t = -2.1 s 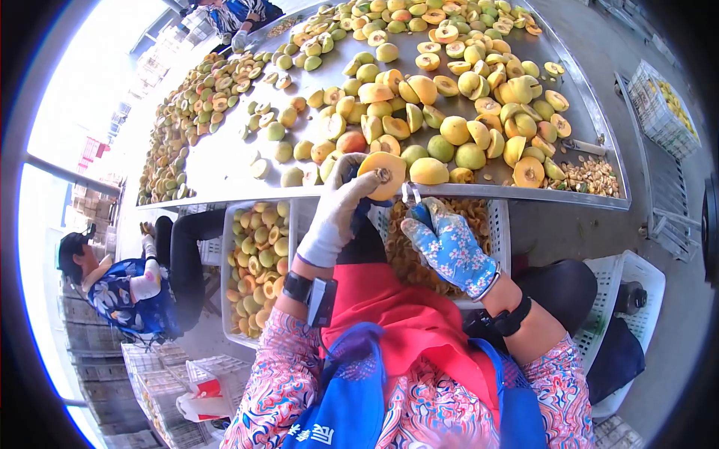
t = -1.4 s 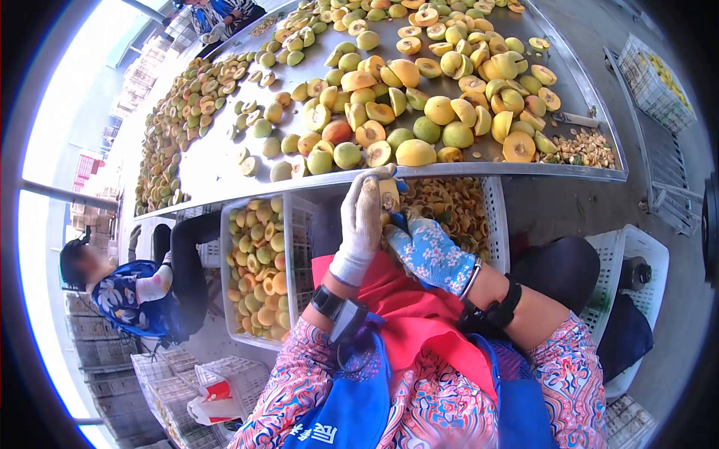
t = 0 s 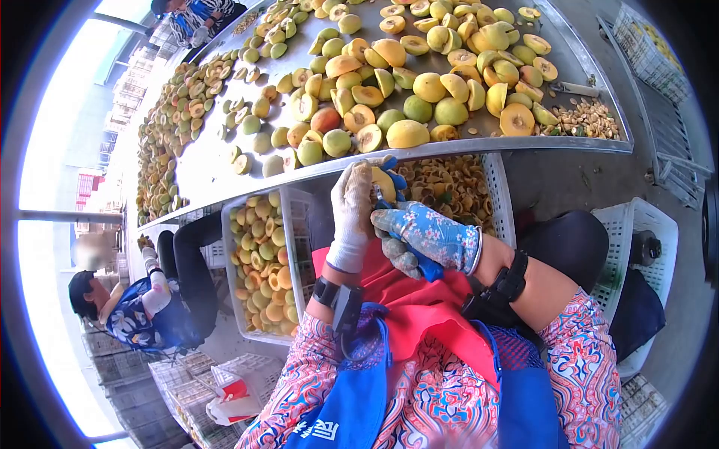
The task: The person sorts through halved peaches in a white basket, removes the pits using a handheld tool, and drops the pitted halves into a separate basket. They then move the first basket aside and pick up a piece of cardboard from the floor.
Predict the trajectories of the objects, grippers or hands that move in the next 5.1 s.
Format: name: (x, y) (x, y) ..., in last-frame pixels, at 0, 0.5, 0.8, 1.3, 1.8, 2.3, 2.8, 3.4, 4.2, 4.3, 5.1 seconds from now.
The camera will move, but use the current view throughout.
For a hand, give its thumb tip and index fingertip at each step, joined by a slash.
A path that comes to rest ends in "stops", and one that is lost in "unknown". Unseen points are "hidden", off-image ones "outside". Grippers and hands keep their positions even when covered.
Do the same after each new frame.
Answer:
blue-handled pitting tool: (404, 240) (402, 235) (388, 216) (443, 222) (443, 236) (432, 243) (420, 231) (379, 195) (385, 212) (385, 211) (393, 235)
yellow peach half: (382, 185) (379, 187) (363, 178) (278, 270) (269, 326) hidden hidden hidden hidden hidden hidden
orange-yellow peach half: (298, 134) (298, 134) (298, 134) (298, 134) (298, 134) (298, 134) (303, 131) (321, 169) (369, 197) (371, 196) (373, 192)
left hand: (361, 165)/(383, 163) (351, 167)/(383, 166) (330, 161)/(370, 159) (265, 258)/(269, 248) (277, 331)/(266, 319) (266, 324)/(263, 317) (300, 133)/(292, 117) (311, 169)/(316, 145) (347, 157)/(382, 175) (352, 159)/(388, 178) (338, 176)/(374, 171)
right hand: (374, 216)/(381, 235) (374, 217)/(381, 233) (374, 222)/(382, 230) (440, 237)/(451, 231) (440, 244)/(452, 237) (427, 250)/(440, 247) (418, 244)/(430, 240) (375, 212)/(383, 201) (380, 229)/(388, 220) (379, 229)/(384, 221) (372, 216)/(372, 236)

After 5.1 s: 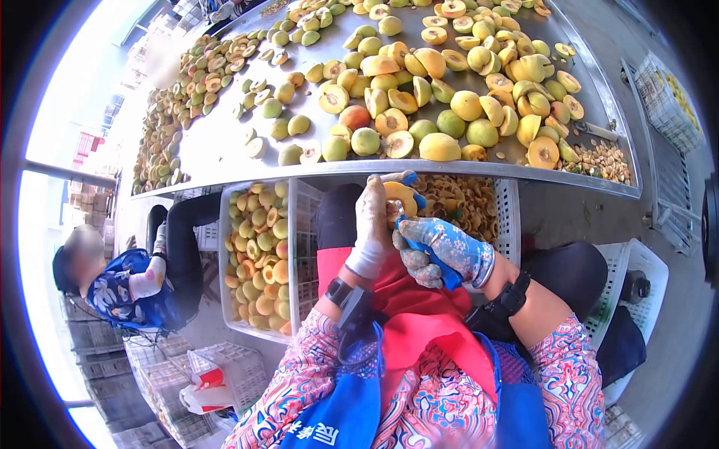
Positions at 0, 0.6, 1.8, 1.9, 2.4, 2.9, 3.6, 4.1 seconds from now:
blue-handled pitting tool: (421, 247) (437, 233) (458, 256) (450, 256) (460, 258) (464, 259) (456, 254) (434, 245)
orange-yellow peach half: (400, 200) (377, 199) hidden hidden hidden hidden hidden hidden
left hand: (372, 178)/(405, 179) (353, 178)/(365, 171) (237, 311)/(234, 309) (244, 311)/(235, 310) (233, 262)/(221, 260) (249, 219)/(235, 210) (241, 206)/(228, 205) (261, 148)/(259, 128)
right hand: (402, 225)/(400, 245) (427, 242)/(435, 244) (456, 267)/(469, 260) (444, 264)/(458, 259) (458, 265)/(467, 265) (458, 262)/(469, 264) (450, 260)/(462, 259) (428, 255)/(439, 252)

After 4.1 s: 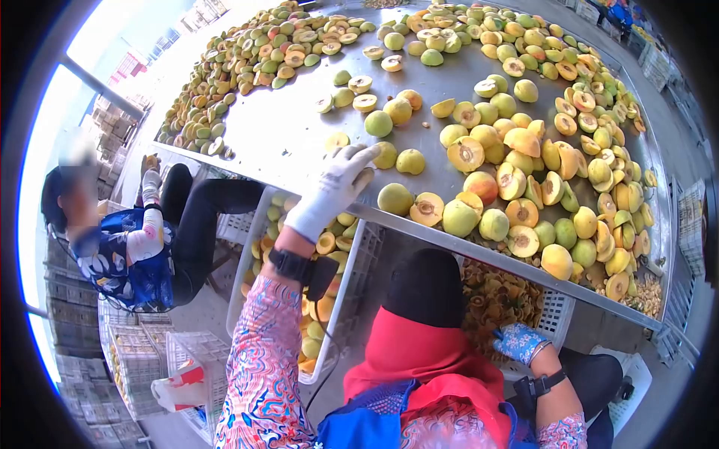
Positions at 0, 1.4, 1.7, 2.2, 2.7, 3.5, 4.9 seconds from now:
blue-handled pitting tool: (499, 335) (509, 335) (507, 334) (500, 334) (519, 374) (501, 358) (528, 318)
yellow-green peach half: (383, 155) (512, 318) (516, 316) (504, 316) (523, 330) hidden hidden
pale peach half: (427, 209) (427, 209) (427, 209) (427, 209) (427, 209) (427, 209) (521, 321)
left hand: (366, 175)/(375, 150) (516, 305)/(526, 285) (522, 308)/(533, 294) (511, 304)/(523, 294) (524, 322)/(535, 316) (327, 287)/(300, 268) (524, 318)/(527, 295)
right hand: (493, 343)/(500, 341) (500, 351)/(505, 337) (499, 347)/(497, 338) (493, 342)/(493, 334) (524, 358)/(509, 377) (491, 363)/(493, 369) (513, 328)/(509, 324)

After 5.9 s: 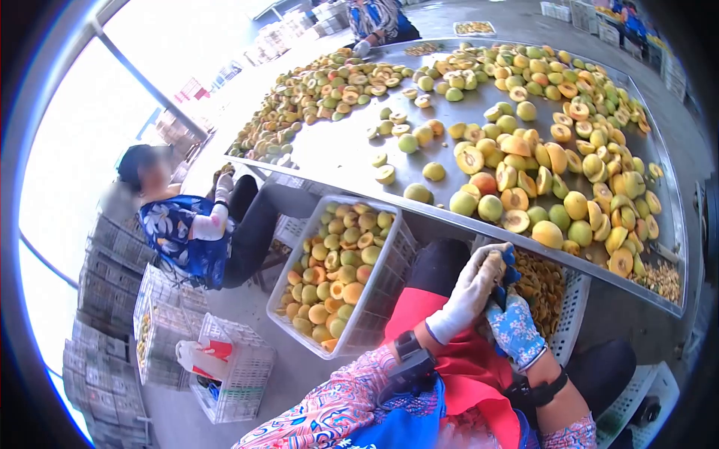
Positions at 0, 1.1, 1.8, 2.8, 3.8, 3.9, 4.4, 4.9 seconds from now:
blue-handled pitting tool: (499, 294) (517, 304) (502, 321) (499, 286) (511, 320) (518, 316) (510, 327) (500, 329)
pale peach half: (499, 267) (406, 265) hidden hidden hidden hidden hidden hidden
yellow-green peach half: (434, 171) (434, 171) (434, 171) (495, 271) (487, 263) (474, 262) hidden hidden
left hand: (496, 254)/(507, 247) (405, 254)/(415, 250) (397, 210)/(391, 191) (488, 239)/(512, 252) (466, 233)/(501, 244) (455, 230)/(486, 244) (315, 295)/(304, 285) (319, 293)/(318, 277)
right hand: (487, 303)/(488, 301) (516, 318)/(516, 320) (500, 334)/(506, 324) (492, 302)/(488, 293) (513, 299)/(498, 320) (514, 300)/(505, 314) (505, 341)/(509, 327) (496, 341)/(498, 336)

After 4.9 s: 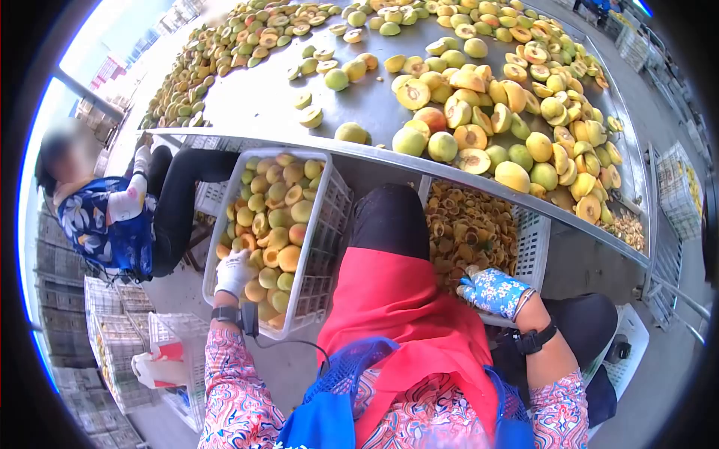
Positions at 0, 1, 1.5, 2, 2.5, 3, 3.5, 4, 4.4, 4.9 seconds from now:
blue-handled pitting tool: (466, 282) (512, 234) (486, 244) (500, 284) (492, 273) (480, 286) (469, 286) (479, 276) (510, 242) (481, 258)
orange-yellow peach half: (470, 137) (470, 166) (487, 225) (491, 222) (379, 211) hidden hidden hidden hidden hidden
green-skinned peach half: (473, 161) (473, 161) (473, 161) (473, 161) (473, 161) (473, 161) (473, 161) (478, 163) (489, 209) (473, 237)
left hand: (253, 266)/(248, 247) (482, 158)/(480, 148) (481, 193)/(504, 199) (490, 208)/(500, 201) (365, 198)/(376, 192) (225, 281)/(211, 277) (282, 195)/(275, 175) (483, 164)/(496, 138) (503, 199)/(503, 201) (468, 194)/(489, 223)
right hand: (464, 295)/(463, 289) (504, 245)/(504, 240) (477, 257)/(485, 242) (491, 255)/(482, 282) (479, 276)/(479, 276) (472, 289)/(481, 285) (467, 300)/(469, 292) (476, 288)/(482, 283) (500, 259)/(507, 247) (476, 277)/(477, 264)

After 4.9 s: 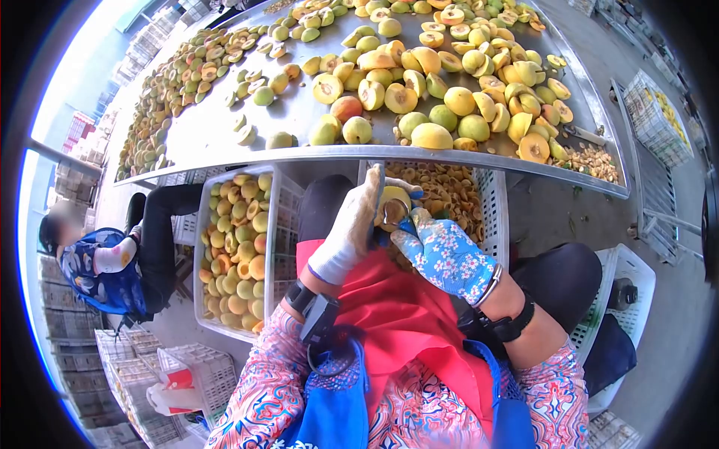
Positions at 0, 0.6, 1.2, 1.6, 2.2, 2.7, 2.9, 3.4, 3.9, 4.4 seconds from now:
blue-handled pitting tool: (404, 224) (401, 226) (414, 259) (411, 251) (430, 247) (430, 256) (424, 259) (419, 254) (405, 220) (395, 210)
green-skinned peach half: (393, 207) (394, 208) (392, 211) (389, 206) (272, 230) hidden hidden hidden hidden hidden
yellow peach half: (329, 122) (329, 122) (329, 122) (329, 122) (329, 122) (329, 122) (329, 122) (329, 122) (328, 104) (387, 187)
left hand: (365, 164)/(406, 188) (378, 165)/(410, 194) (371, 181)/(402, 192) (356, 178)/(403, 189) (253, 221)/(265, 208) (245, 321)/(233, 307) (248, 323)/(241, 310) (299, 138)/(290, 122) (318, 96)/(316, 92) (361, 157)/(393, 167)
right hand: (402, 245)/(404, 232) (397, 243)/(393, 234) (388, 240)/(395, 260) (394, 225)/(390, 252) (422, 258)/(435, 251) (423, 265)/(434, 256) (418, 266)/(430, 262) (414, 266)/(425, 262) (401, 237)/(407, 227) (385, 225)/(403, 213)

